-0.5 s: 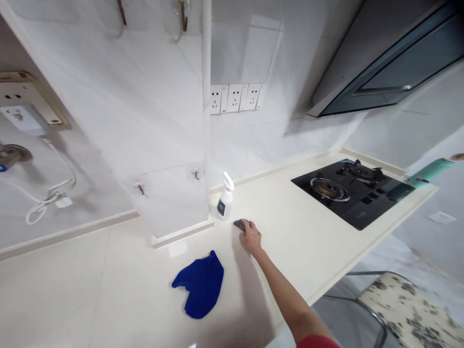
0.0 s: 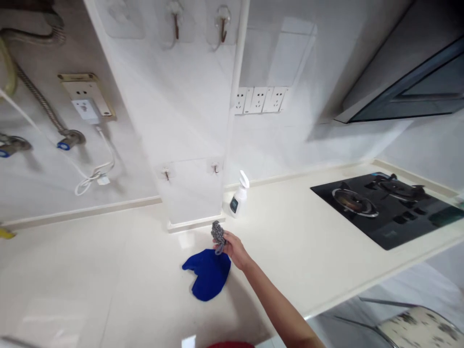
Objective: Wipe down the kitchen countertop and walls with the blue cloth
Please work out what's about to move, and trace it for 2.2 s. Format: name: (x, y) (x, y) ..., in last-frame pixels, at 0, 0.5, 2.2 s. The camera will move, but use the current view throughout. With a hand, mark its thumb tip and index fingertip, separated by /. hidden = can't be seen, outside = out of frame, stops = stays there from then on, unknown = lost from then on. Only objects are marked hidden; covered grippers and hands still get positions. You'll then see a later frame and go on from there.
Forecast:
gray steel wool scrubber: (218, 236) (167, 281) outside
right hand: (223, 234)/(218, 233) (170, 275)/(165, 276) (189, 302)/(190, 296)

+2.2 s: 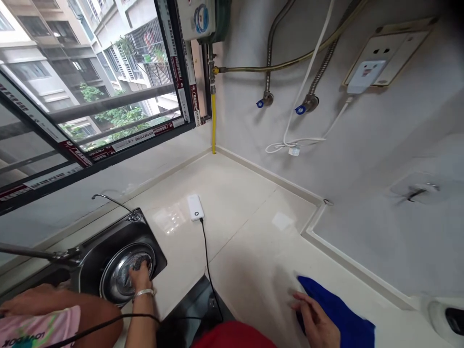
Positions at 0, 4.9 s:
blue cloth: (339, 315) (307, 271)
right hand: (301, 302)/(297, 295) (292, 264)/(296, 253)

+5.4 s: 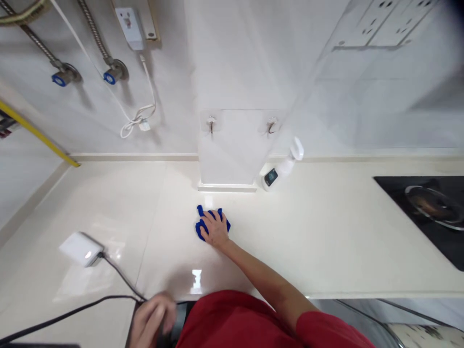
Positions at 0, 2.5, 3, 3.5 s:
blue cloth: (212, 223) (254, 208) (203, 201) (220, 219)
right hand: (202, 228)/(201, 219) (245, 203)/(250, 198) (193, 201)/(197, 193) (211, 224)/(210, 213)

